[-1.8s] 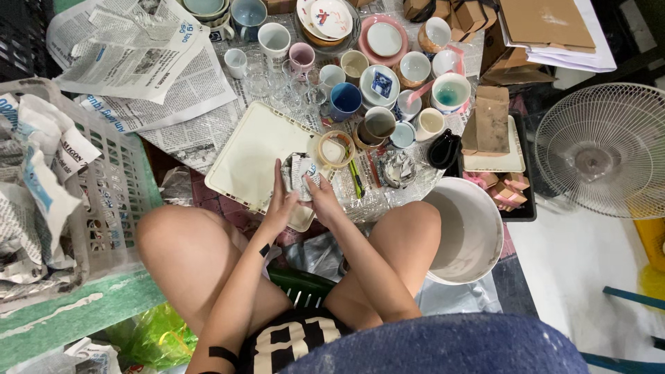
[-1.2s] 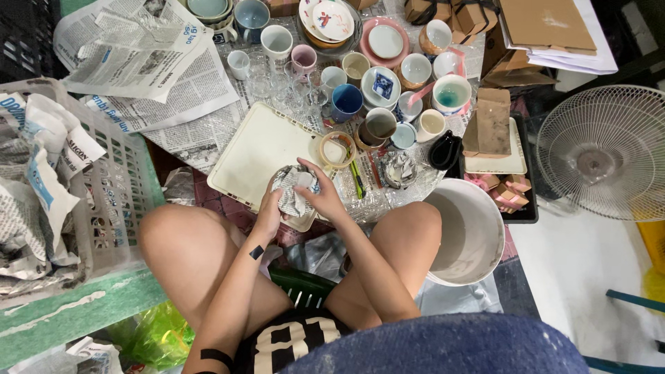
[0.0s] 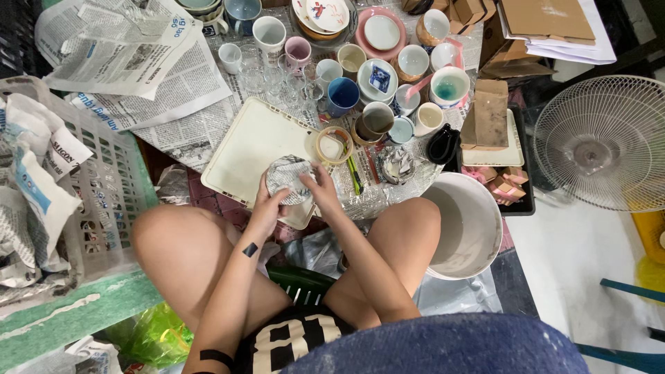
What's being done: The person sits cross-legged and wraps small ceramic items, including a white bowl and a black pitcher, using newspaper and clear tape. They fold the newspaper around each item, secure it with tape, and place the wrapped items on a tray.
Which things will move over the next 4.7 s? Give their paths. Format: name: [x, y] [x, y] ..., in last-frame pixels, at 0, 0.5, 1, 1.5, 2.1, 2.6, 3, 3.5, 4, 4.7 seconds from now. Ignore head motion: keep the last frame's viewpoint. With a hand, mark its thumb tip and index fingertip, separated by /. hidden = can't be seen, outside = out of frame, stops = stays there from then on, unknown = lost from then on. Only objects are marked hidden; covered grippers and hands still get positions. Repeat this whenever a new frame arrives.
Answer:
roll of tape: [332, 145] [332, 145] [332, 145] [336, 143] [318, 162] [313, 165] [314, 165] [316, 170] [312, 167] [347, 165]
left hand: [286, 189]/[274, 166] [287, 193]/[279, 170] [294, 198]/[291, 176] [276, 189]/[267, 172] [289, 178]/[286, 164] [297, 179]/[293, 175] [297, 180]/[291, 181] [295, 179]/[294, 176] [288, 173]/[286, 177] [261, 162]/[274, 169]
right hand: [301, 176]/[302, 162] [301, 173]/[295, 154] [316, 162]/[297, 167] [336, 161]/[339, 151] [308, 173]/[314, 165] [302, 177]/[298, 166] [304, 176]/[305, 169] [303, 178]/[306, 173] [299, 182]/[300, 178] [318, 168]/[319, 165]

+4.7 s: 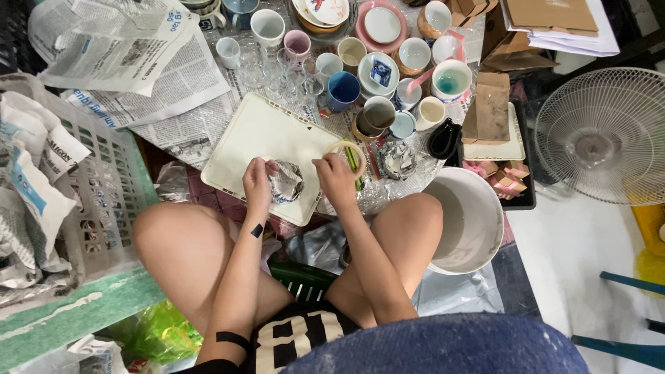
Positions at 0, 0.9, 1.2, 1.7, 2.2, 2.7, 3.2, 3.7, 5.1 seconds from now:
roll of tape: [346, 161] [326, 172] stops
left hand: [260, 158]/[273, 165] [295, 182]/[290, 173] [304, 188]/[290, 172] [300, 184]/[286, 173] [294, 177]/[294, 168] [291, 173]/[286, 160] [287, 171]/[288, 174] [289, 172]/[289, 175] [288, 172]/[292, 178]
right hand: [317, 165]/[318, 162] [308, 168]/[300, 179] [304, 186]/[299, 184] [306, 179]/[308, 172] [305, 179]/[304, 163] [304, 176]/[308, 166] [295, 178]/[299, 168] [298, 177]/[298, 171] [301, 177]/[301, 171]

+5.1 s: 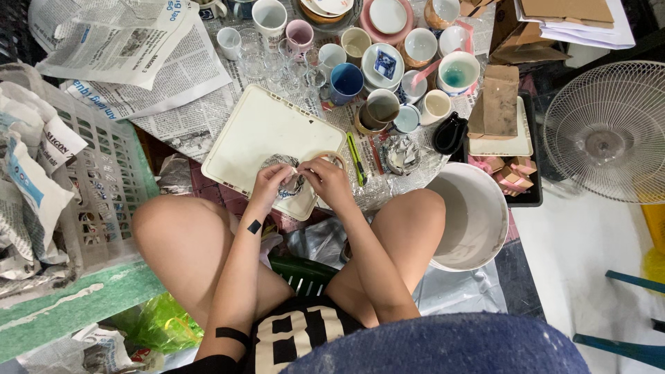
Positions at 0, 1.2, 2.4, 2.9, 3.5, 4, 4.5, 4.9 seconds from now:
short strip of tape: [295, 169] [299, 170] [300, 156] [295, 155] [283, 167] hidden hidden hidden
left hand: [289, 168]/[293, 174] [291, 170]/[295, 172] [268, 200]/[261, 181] [281, 186]/[272, 182] [277, 181]/[280, 171] stops
right hand: [302, 174]/[302, 167] [312, 160]/[304, 159] [309, 162]/[305, 151] [303, 163]/[299, 157] [298, 176]/[288, 168] [303, 184]/[298, 179] [302, 196]/[294, 179] [310, 191]/[291, 173]

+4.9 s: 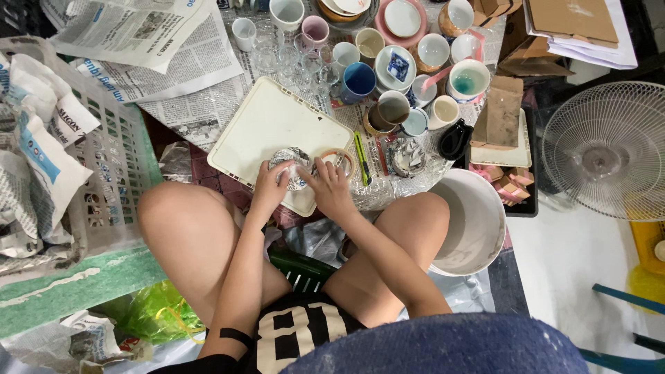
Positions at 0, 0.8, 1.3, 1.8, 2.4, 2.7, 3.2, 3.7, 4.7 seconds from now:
newspaper-wrapped bowl: [290, 167] [271, 158] stops
roll of tape: [336, 165] [332, 163] [329, 155] [321, 179] [319, 182] [312, 197] [299, 192] [303, 193] [302, 176]
left hand: [287, 173]/[292, 160] [272, 166]/[267, 154] [323, 192]/[310, 174] [324, 191]/[325, 190] [319, 187]/[317, 169] [320, 191]/[318, 190] [319, 195]/[315, 190] [318, 187]/[317, 186] [322, 193]/[320, 179]
right hand: [318, 186]/[302, 166] [321, 183]/[318, 164] [329, 160]/[331, 159] [327, 165]/[327, 165] [331, 160]/[328, 163] [379, 152]/[367, 141] [323, 195]/[324, 188] [325, 189]/[325, 185] [345, 184]/[351, 183]

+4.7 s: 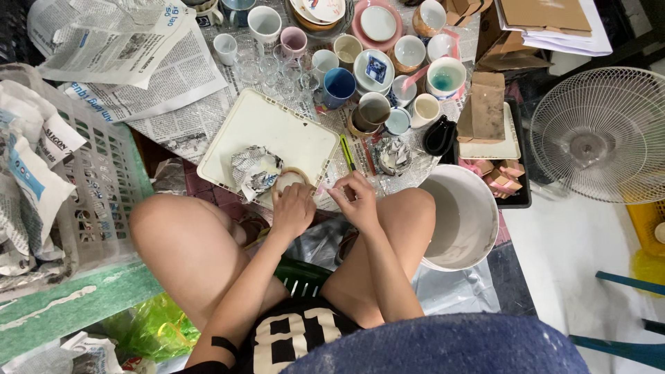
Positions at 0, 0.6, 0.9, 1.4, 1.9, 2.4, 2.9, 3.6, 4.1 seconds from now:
short strip of tape: [321, 190] [324, 195] [312, 211] [309, 215] [306, 219] [296, 230] [304, 204] [302, 201] [297, 197]
left hand: [312, 199]/[310, 186] [324, 209]/[320, 204] [296, 207]/[296, 201] [277, 212]/[284, 204] [283, 228]/[299, 217] [275, 227]/[294, 216] [246, 225]/[242, 181] [240, 216]/[258, 175] [250, 194]/[260, 176]
right hand: [331, 189]/[337, 188] [329, 190]/[320, 197] [322, 210]/[320, 206] [329, 208]/[322, 217] [306, 201]/[300, 210] [302, 233]/[297, 220] [305, 224]/[301, 212] [302, 205]/[304, 205] [298, 200]/[298, 199]

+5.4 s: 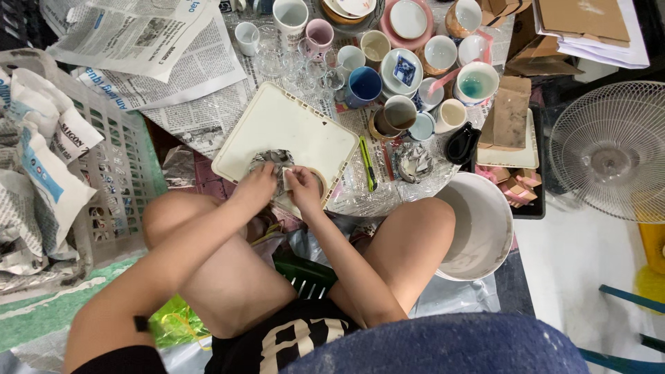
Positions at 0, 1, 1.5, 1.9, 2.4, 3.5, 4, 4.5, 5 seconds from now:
newspaper-wrapped bowl: [271, 171] [275, 172] [273, 170] [271, 170] [270, 169] [272, 171] [283, 169] [300, 173] [303, 168]
left hand: [271, 183]/[269, 175] [271, 181]/[280, 170] [273, 195]/[264, 184] [264, 185]/[265, 178] [263, 177]/[259, 171] [269, 162]/[257, 150] [275, 163]/[271, 145] [297, 182]/[295, 150] [298, 175]/[302, 152]
right hand: [288, 172]/[288, 173] [283, 174]/[291, 164] [280, 172]/[290, 173] [274, 175]/[286, 176] [271, 173]/[284, 171] [291, 182]/[299, 174] [299, 166]/[294, 164] [312, 170]/[305, 152] [335, 153]/[324, 148]

